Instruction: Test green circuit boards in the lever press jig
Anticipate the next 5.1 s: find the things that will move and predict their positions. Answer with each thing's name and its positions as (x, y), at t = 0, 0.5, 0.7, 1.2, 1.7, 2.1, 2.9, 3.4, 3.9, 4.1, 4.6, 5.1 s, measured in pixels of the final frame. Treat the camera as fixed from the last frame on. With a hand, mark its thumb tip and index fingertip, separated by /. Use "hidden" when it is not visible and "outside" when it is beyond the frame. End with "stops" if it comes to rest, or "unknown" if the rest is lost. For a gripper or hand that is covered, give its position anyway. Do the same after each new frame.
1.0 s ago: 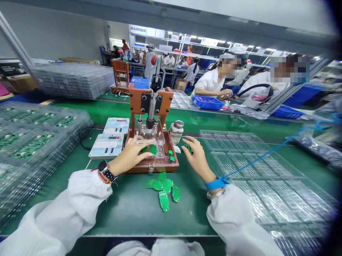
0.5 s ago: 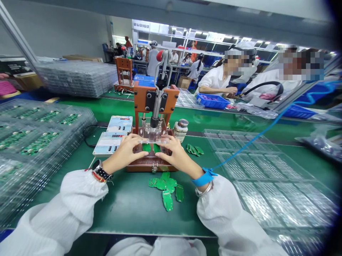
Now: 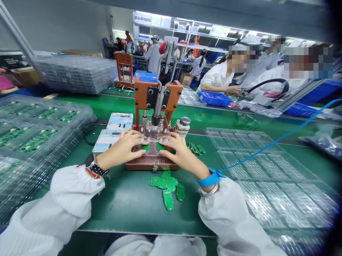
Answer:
metal press lever with red handle: (167, 49) (167, 49) (167, 49) (167, 51) (164, 73) (159, 107) (156, 84) (159, 78) (146, 76) (142, 80) (145, 81) (142, 78)
left hand: (145, 151)/(150, 146) (145, 150)/(148, 136) (144, 151)/(147, 133) (145, 151)/(146, 134) (124, 135)/(127, 125) (120, 133)/(122, 128) (122, 149)/(126, 127) (111, 150)/(120, 126) (116, 151)/(124, 126) (110, 143)/(115, 122) (57, 135)/(57, 124) (60, 138)/(56, 122)
right hand: (160, 152)/(157, 145) (158, 152)/(156, 146) (162, 148)/(158, 143) (178, 38)/(170, 50) unknown

